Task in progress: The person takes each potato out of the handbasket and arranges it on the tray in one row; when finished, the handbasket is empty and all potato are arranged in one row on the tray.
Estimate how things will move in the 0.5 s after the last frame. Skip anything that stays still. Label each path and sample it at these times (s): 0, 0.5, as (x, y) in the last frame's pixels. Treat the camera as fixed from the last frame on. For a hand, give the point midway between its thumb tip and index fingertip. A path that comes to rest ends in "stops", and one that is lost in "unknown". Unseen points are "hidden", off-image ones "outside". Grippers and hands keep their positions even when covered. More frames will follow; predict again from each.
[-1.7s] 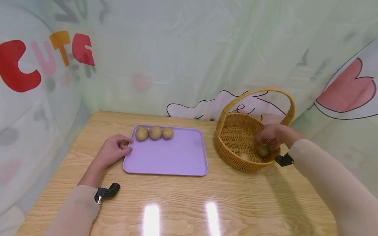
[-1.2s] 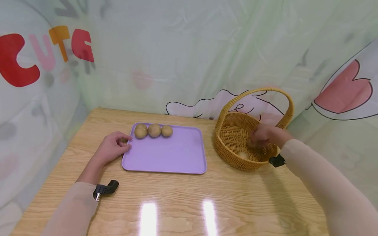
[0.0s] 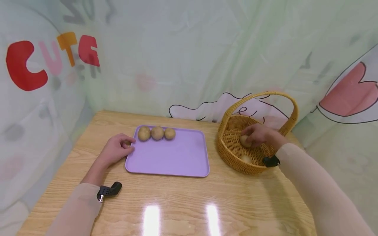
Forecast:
light brown potato: (245, 140) (245, 132)
right hand: (252, 138) (253, 130)

